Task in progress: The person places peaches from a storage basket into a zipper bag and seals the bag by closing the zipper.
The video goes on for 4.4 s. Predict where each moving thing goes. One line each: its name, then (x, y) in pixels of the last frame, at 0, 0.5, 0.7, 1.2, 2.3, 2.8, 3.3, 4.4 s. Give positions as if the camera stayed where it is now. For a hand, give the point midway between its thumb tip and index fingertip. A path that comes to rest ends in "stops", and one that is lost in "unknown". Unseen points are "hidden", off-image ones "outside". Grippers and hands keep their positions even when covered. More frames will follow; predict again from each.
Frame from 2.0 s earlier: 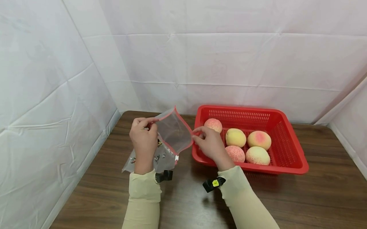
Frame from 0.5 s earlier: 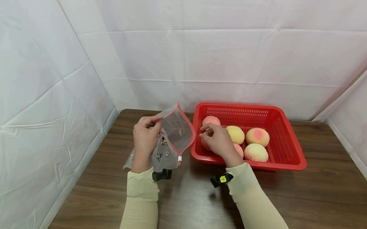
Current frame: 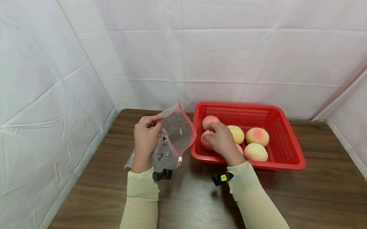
pink peach: (209, 141) (209, 140) (209, 140) (208, 143) (209, 140) (211, 133) (210, 129) (196, 127)
right hand: (200, 131) (200, 133) (200, 133) (201, 138) (201, 135) (204, 130) (203, 127) (189, 127)

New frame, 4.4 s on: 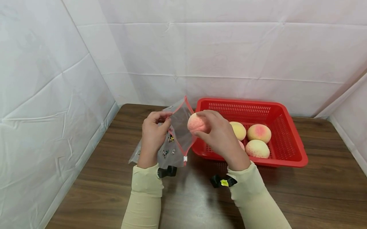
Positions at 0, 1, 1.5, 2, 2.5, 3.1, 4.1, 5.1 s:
pink peach: (198, 124) (195, 128) (190, 128) hidden hidden hidden hidden hidden
right hand: (191, 124) (188, 127) (185, 128) (185, 130) (190, 129) (197, 128) (209, 131) (217, 138)

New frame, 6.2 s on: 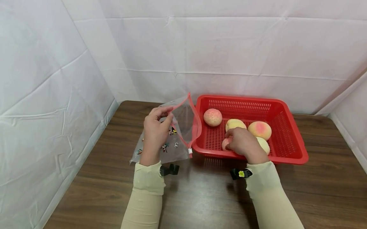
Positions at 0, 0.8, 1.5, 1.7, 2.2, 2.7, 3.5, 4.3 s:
speckled pink and cream peach: (231, 145) (230, 143) (229, 139) (228, 137) (225, 132) (219, 125) (208, 119) (200, 119)
right hand: (221, 142) (221, 140) (219, 135) (219, 133) (217, 130) (213, 125) (204, 121) (198, 122)

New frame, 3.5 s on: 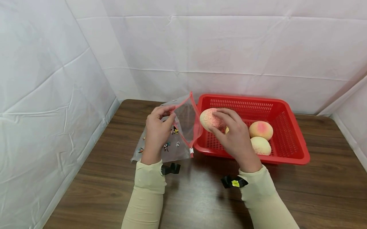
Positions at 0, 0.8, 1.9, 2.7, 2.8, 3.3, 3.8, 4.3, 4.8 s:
speckled pink and cream peach: (211, 120) (203, 120) (198, 123) (195, 123) (193, 123) (175, 134) stops
right hand: (206, 121) (199, 121) (194, 125) (191, 126) (191, 126) (192, 128) (197, 124) stops

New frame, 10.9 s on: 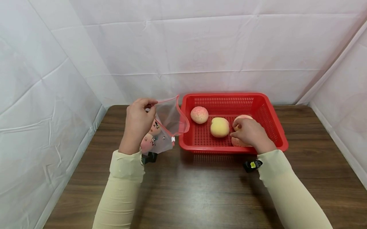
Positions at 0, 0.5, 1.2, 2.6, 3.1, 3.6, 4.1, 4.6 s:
pale yellow peach with pink blush: (241, 140) (241, 139) (241, 138) (235, 132) (229, 128) (221, 126) (215, 124) hidden
right hand: (226, 131) (229, 134) (229, 137) (224, 128) (218, 125) (212, 121) (205, 120) unknown

